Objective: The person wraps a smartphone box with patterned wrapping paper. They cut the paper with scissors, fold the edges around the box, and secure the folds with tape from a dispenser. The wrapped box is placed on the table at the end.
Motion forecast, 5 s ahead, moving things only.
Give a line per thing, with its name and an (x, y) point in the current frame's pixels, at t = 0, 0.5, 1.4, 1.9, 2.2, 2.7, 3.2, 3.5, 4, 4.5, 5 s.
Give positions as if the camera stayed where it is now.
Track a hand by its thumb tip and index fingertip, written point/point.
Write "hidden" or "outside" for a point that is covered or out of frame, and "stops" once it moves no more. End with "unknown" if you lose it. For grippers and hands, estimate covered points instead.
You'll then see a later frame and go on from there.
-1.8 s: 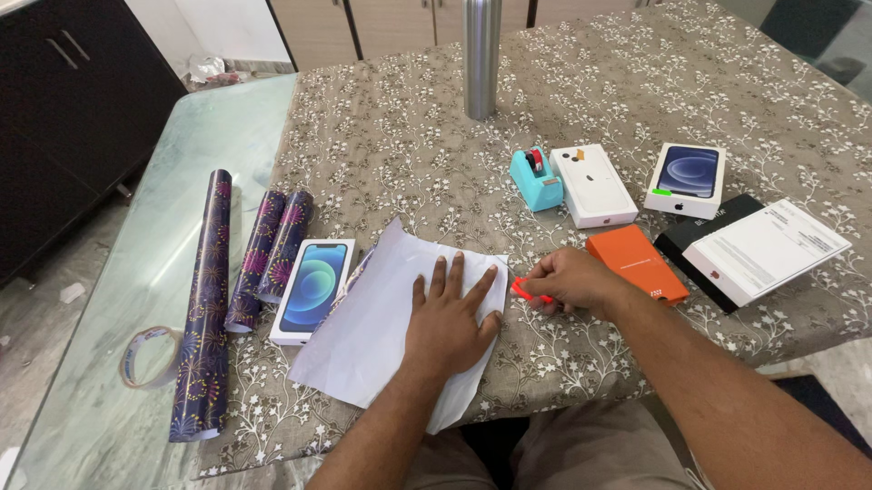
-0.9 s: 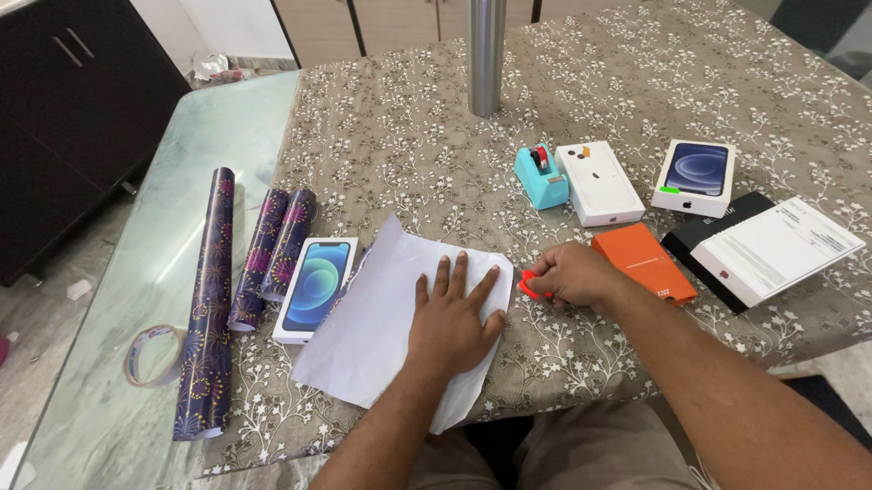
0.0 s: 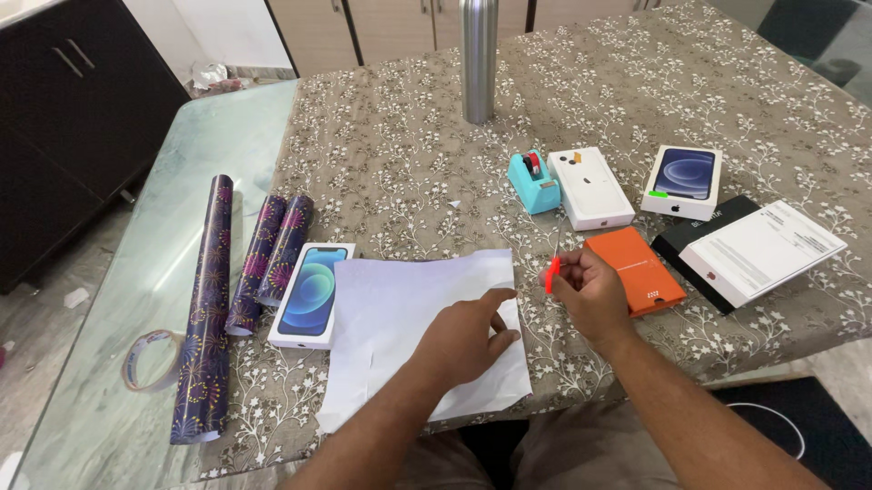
red-handled scissors: (553, 268) (553, 266) (555, 314) (546, 307) (547, 306) (548, 304) (545, 300) (542, 298) (546, 300) (550, 276) (556, 288)
sheet of purple patterned wrapping paper with white back: (425, 338) (425, 351) (424, 356) stops
left hand: (511, 338)/(512, 299) (515, 323)/(495, 292) (505, 314)/(490, 279) (508, 316)/(496, 281) (509, 317)/(498, 284) (509, 317)/(498, 283) (509, 318)/(498, 283) (510, 318)/(499, 283) (509, 317)/(498, 283) (506, 318)/(491, 282) (496, 309)/(474, 271)
right hand: (544, 276)/(550, 266) (547, 275)/(554, 262) (555, 322)/(571, 318) (549, 312)/(559, 314) (549, 313)/(560, 313) (549, 310)/(559, 311) (549, 307)/(555, 309) (542, 307)/(550, 308) (550, 310)/(556, 311) (550, 281)/(557, 274) (551, 286)/(548, 278)

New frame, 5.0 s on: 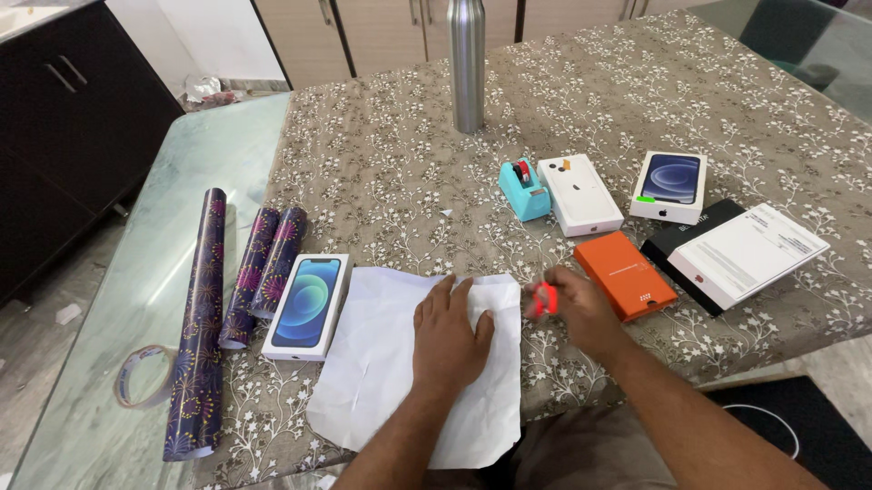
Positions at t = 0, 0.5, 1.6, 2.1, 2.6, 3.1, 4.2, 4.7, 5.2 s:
red-handled scissors: (546, 294) (555, 284) (555, 289) (555, 303) (561, 327) (560, 331) (548, 328) (554, 339) (549, 293)
left hand: (487, 316)/(465, 279) (497, 328)/(462, 289) (516, 341)/(507, 332) (518, 342)/(492, 294) (517, 338)/(488, 292) (514, 333)/(487, 288) (515, 334)/(488, 291) (505, 328)/(490, 289) (474, 311)/(478, 280)
right hand: (541, 291)/(539, 284) (553, 284)/(549, 277) (552, 291)/(553, 285) (554, 297)/(562, 309) (552, 324)/(577, 338) (552, 327)/(571, 336) (545, 332)/(553, 333) (554, 361)/(555, 349) (537, 305)/(540, 283)

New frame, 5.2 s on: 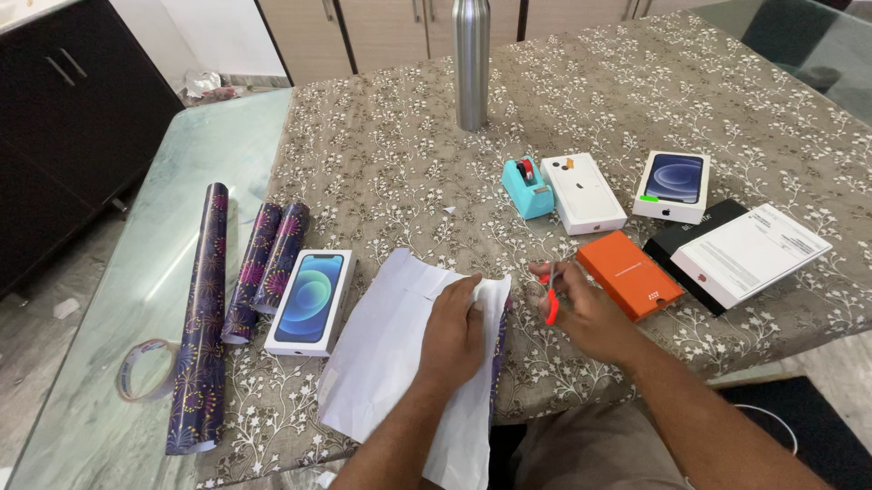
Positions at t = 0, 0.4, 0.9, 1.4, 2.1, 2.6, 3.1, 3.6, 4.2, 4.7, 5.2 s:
red-handled scissors: (550, 290) (572, 289) (536, 291) (494, 286) (434, 293) (443, 285) (433, 284) (397, 267) (300, 375) stops
sheet of purple patterned wrapping paper with white back: (418, 363) (416, 363) (462, 319) (455, 288) (446, 287) (470, 292) (465, 298) (475, 295) (453, 284) stops
left hand: (475, 309)/(479, 277) (485, 317)/(484, 287) (527, 388)/(547, 369) (439, 344)/(421, 306) (397, 319)/(419, 305) (459, 322)/(444, 309) (439, 308)/(442, 318) (408, 296)/(421, 294) (327, 378)/(336, 366) (335, 353)/(267, 319) (320, 346)/(259, 317)
right hand: (538, 303)/(541, 280) (580, 289)/(557, 287) (533, 307)/(523, 285) (492, 318)/(505, 284) (462, 331)/(474, 296) (461, 319)/(485, 300) (474, 313)/(492, 294) (494, 330)/(491, 293) (473, 327)/(467, 290) (497, 329)/(495, 305) (502, 331)/(495, 306)

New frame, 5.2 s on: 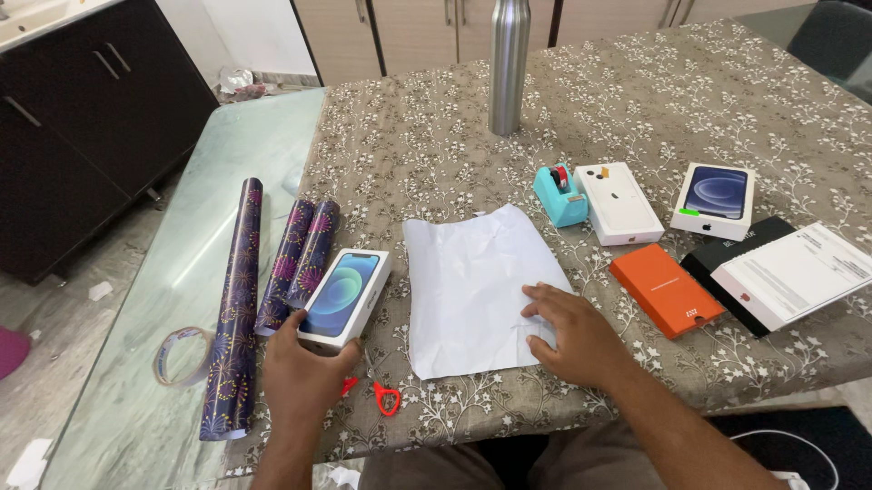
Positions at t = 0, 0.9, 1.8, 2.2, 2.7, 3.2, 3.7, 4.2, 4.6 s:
white iPhone box with blue-green screen picture: (342, 298) (499, 307) (486, 288) (486, 288) (489, 288) (482, 296) (482, 296) (479, 288) (479, 278)
left hand: (354, 344)/(296, 312) (458, 356)/(450, 288) (444, 334)/(443, 303) (440, 384)/(436, 348) (431, 347)/(429, 342) (423, 315)/(421, 314) (435, 369)/(426, 350) (426, 375)/(436, 361) (427, 371)/(434, 360)
right hand: (534, 341)/(528, 315) (562, 332)/(551, 267) (537, 315)/(533, 290) (535, 312)/(533, 288) (528, 315)/(538, 291) (544, 312)/(549, 306) (549, 299)/(549, 305) (521, 320)/(509, 273) (520, 305)/(509, 265)

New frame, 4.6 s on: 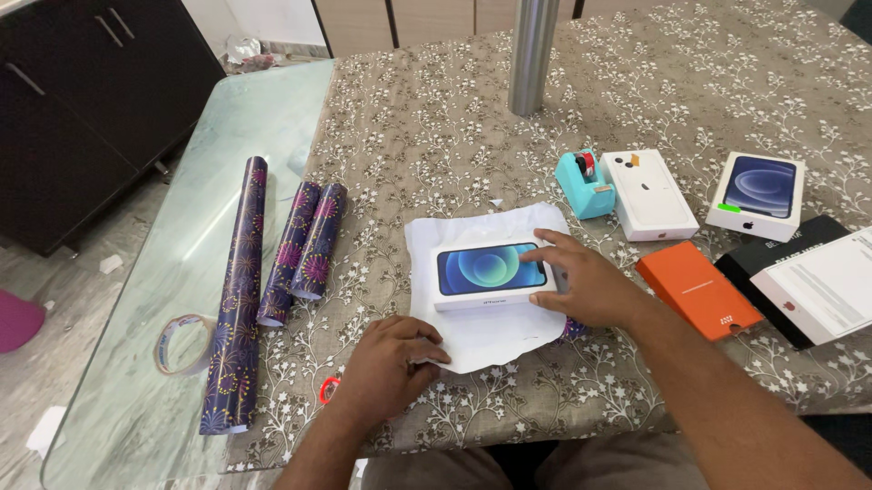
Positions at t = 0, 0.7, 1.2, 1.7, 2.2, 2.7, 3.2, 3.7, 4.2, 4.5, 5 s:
sheet of purple patterned wrapping paper with white back: (489, 287) (492, 264) (489, 262) (492, 271) (498, 302) (503, 310) (502, 309) (503, 314) (510, 323) (517, 323) (527, 313)
white iPhone box with blue-green screen picture: (492, 274) (495, 270) (492, 267) (494, 273) (502, 302) (503, 310) (504, 308) (503, 313) (507, 319) (515, 320) (524, 317)
left hand: (433, 374)/(441, 362) (423, 272)/(418, 277) (427, 263)/(421, 244) (430, 279)/(424, 265) (436, 302)/(432, 285) (443, 299)/(432, 297) (443, 291)/(434, 294) (441, 296)/(433, 298) (450, 296)/(426, 268) (489, 319)/(475, 314) (520, 344)/(491, 296)
right hand: (535, 303)/(524, 260) (559, 269)/(558, 269) (555, 266)/(572, 252) (562, 281)/(573, 238) (540, 296)/(544, 271) (546, 303)/(550, 280) (546, 297)/(550, 279) (549, 301)/(556, 287) (552, 318)/(562, 305) (554, 333)/(571, 317) (520, 359)/(508, 376)

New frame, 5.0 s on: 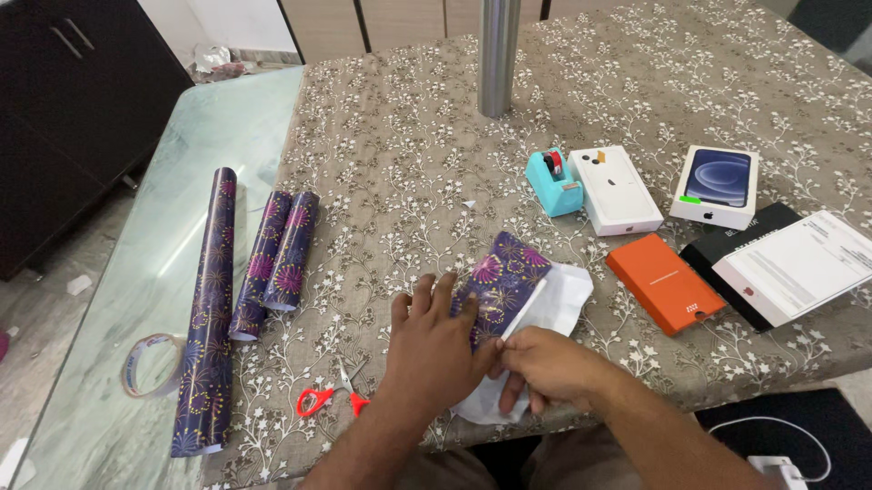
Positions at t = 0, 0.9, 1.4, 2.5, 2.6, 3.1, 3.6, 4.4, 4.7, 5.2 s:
sheet of purple patterned wrapping paper with white back: (504, 313) (477, 290) (476, 291) (453, 264) stops
white iPhone box with blue-green screen picture: (501, 317) (483, 291) (480, 290) (457, 260) stops
turquoise tape dispenser: (555, 182) (555, 182) (555, 182) (555, 182) (555, 182) (553, 181) (553, 183) (558, 211) stops
left hand: (497, 344)/(467, 298) (452, 313)/(464, 288) (448, 319)/(452, 297) (434, 286)/(430, 271) (429, 287)/(433, 272) (433, 287)/(436, 274) stops
right hand: (499, 358)/(488, 376) (510, 317)/(506, 295) (511, 312)/(506, 297) (495, 277)/(494, 269) (506, 267)/(505, 257) (556, 206)/(584, 176) (551, 197)/(576, 183) (557, 232)/(569, 222) (557, 230)/(572, 224) (573, 215)/(577, 221)

